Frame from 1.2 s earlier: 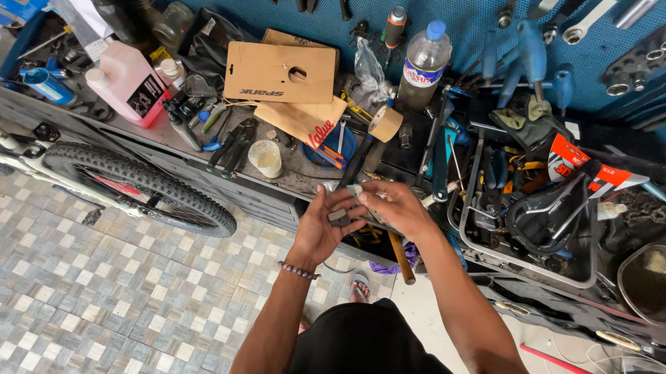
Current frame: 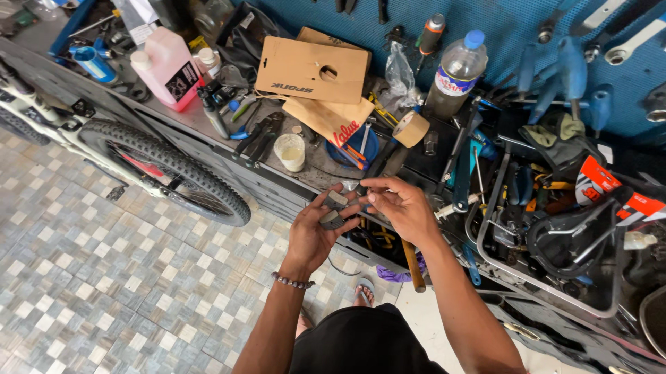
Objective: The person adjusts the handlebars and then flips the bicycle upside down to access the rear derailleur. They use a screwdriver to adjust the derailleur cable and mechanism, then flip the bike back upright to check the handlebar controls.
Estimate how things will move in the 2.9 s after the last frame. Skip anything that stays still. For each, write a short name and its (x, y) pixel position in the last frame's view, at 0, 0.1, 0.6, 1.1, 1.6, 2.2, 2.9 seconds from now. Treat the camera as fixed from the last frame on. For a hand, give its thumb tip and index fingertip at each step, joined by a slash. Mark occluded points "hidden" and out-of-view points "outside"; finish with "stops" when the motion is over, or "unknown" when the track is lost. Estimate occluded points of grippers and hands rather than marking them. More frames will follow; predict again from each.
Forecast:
small grey disc brake pads: (333, 212) (336, 210) (297, 228) (265, 241) (268, 232) (270, 235) (277, 236)
left hand: (325, 207)/(341, 185) (320, 208)/(334, 189) (283, 228)/(288, 215) (256, 236)/(260, 216) (258, 227)/(262, 211) (264, 233)/(262, 212) (274, 231)/(272, 212)
right hand: (370, 197)/(363, 184) (363, 198)/(357, 183) (322, 214)/(312, 208) (278, 230)/(267, 232) (271, 228)/(255, 228) (288, 251)/(266, 228) (293, 257)/(280, 235)

